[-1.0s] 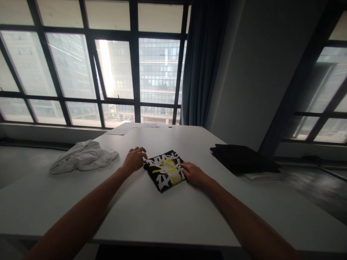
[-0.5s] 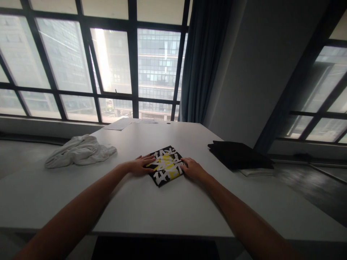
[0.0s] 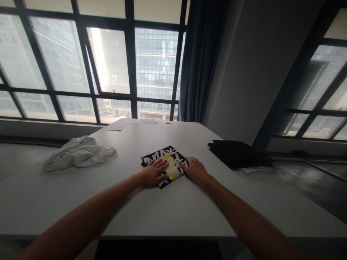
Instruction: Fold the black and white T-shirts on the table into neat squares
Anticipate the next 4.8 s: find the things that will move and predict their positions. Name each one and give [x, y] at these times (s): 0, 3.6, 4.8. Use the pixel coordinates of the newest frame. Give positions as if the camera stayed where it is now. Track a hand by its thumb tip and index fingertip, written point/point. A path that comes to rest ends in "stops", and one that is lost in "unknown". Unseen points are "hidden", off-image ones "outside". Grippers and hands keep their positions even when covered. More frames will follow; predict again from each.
black T-shirt with white and yellow print: [165, 166] [241, 150] [241, 150]
white T-shirt: [79, 154] [160, 170] [159, 174]
left hand: [169, 176]/[169, 163] [168, 185]/[169, 185] [160, 184]/[166, 179]
right hand: [180, 164]/[184, 158] [180, 165]/[173, 158] [182, 162]/[175, 155]

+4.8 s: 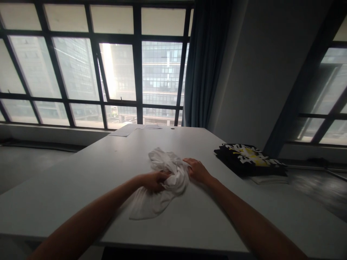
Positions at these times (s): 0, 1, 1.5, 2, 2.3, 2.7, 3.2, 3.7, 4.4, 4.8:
white T-shirt: [165, 181] [169, 167] [166, 164] [165, 175] [166, 171] [166, 177] [164, 169] [165, 175] [165, 161] [166, 156]
left hand: [167, 192]/[172, 187] [134, 177]/[134, 172] [127, 157]/[127, 158] unknown
right hand: [188, 168]/[181, 162] [214, 157]/[214, 158] [218, 144]/[221, 147] [193, 148]/[197, 145] [195, 164]/[198, 164] [201, 164]/[202, 164] [200, 135]/[200, 138] [190, 155]/[194, 152] [190, 159]/[192, 157] [208, 167]/[204, 167]

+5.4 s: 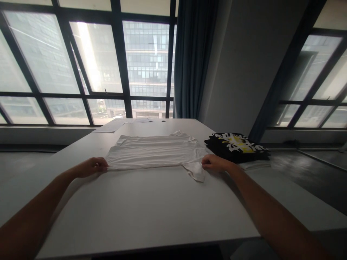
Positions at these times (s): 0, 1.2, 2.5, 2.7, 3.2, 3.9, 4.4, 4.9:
white T-shirt: [155, 153] [156, 155] [158, 161] [158, 161] [158, 161] [155, 163] [150, 163] [149, 164]
left hand: [110, 170]/[107, 170] [97, 177]/[104, 170] [106, 167]/[108, 161] [104, 161]/[108, 155] [106, 168]/[109, 158] [111, 167]/[111, 163] [112, 160]/[110, 161] [107, 163]/[114, 159]
right hand: [203, 168]/[204, 167] [216, 169]/[204, 159] [205, 161]/[203, 156] [207, 156]/[203, 153] [203, 160]/[202, 156] [199, 154]/[197, 150] [188, 154]/[184, 151] unknown

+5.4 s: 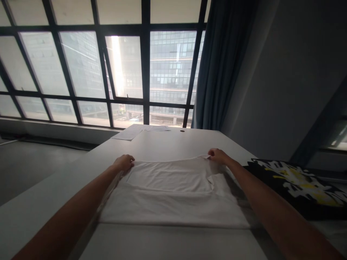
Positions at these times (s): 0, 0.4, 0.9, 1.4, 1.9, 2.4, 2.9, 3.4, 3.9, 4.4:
white T-shirt: [172, 191] [172, 191] [174, 201] [177, 197] [174, 196] [174, 199] [176, 200] [160, 189] [158, 183] [161, 173]
left hand: [132, 164]/[134, 160] [130, 158]/[130, 157] [118, 188]/[119, 186] [132, 195]/[134, 180] [123, 194]/[123, 174] [110, 207]/[118, 186] [137, 194]/[140, 180] [129, 196]/[125, 177] [132, 190]/[134, 180] [136, 193]/[139, 184]
right hand: [210, 158]/[208, 156] [218, 157]/[219, 162] [233, 218]/[229, 209] [222, 196]/[224, 185] [233, 191]/[231, 183] [231, 202]/[229, 191] [226, 194]/[227, 183] [208, 171]/[211, 165] [184, 167]/[189, 162] [179, 152]/[181, 148]

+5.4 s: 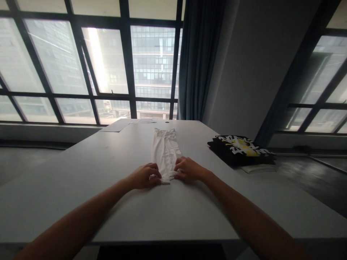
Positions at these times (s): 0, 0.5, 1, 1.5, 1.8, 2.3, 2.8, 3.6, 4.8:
white T-shirt: [165, 155] [166, 154] [167, 157] [168, 161] [168, 161] [166, 166] stops
left hand: [162, 183]/[161, 180] [162, 172]/[160, 175] [159, 170]/[160, 173] [152, 173]/[157, 171] [154, 172]/[157, 175] [153, 163]/[154, 163] [149, 169]/[151, 165] [150, 169]/[151, 170] [149, 161]/[149, 153]
right hand: [174, 178]/[174, 174] [175, 180]/[174, 178] [187, 173]/[180, 173] [196, 170]/[184, 163] [186, 171]/[181, 171] [180, 164]/[179, 165] [180, 169]/[178, 163] [187, 173]/[184, 173] [182, 159]/[178, 155]

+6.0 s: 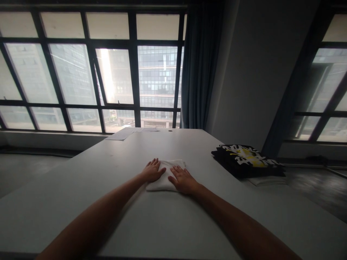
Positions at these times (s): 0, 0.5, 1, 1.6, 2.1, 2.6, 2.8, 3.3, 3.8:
white T-shirt: [168, 175] [168, 175] [168, 175] [168, 175] [168, 175] [168, 175] [168, 175] [168, 173] [168, 168]
left hand: [166, 168]/[161, 162] [168, 170]/[165, 163] [162, 173]/[158, 166] [161, 175]/[159, 166] [165, 178]/[163, 167] [164, 180]/[162, 168] [163, 180]/[161, 168] [168, 189]/[168, 172] [162, 182]/[162, 168]
right hand: [168, 176]/[171, 168] [168, 175]/[172, 168] [172, 174]/[176, 166] [176, 170]/[179, 165] [174, 173]/[177, 167] [174, 174]/[177, 167] [174, 174]/[177, 166] [174, 174]/[175, 167] [176, 177]/[174, 171]

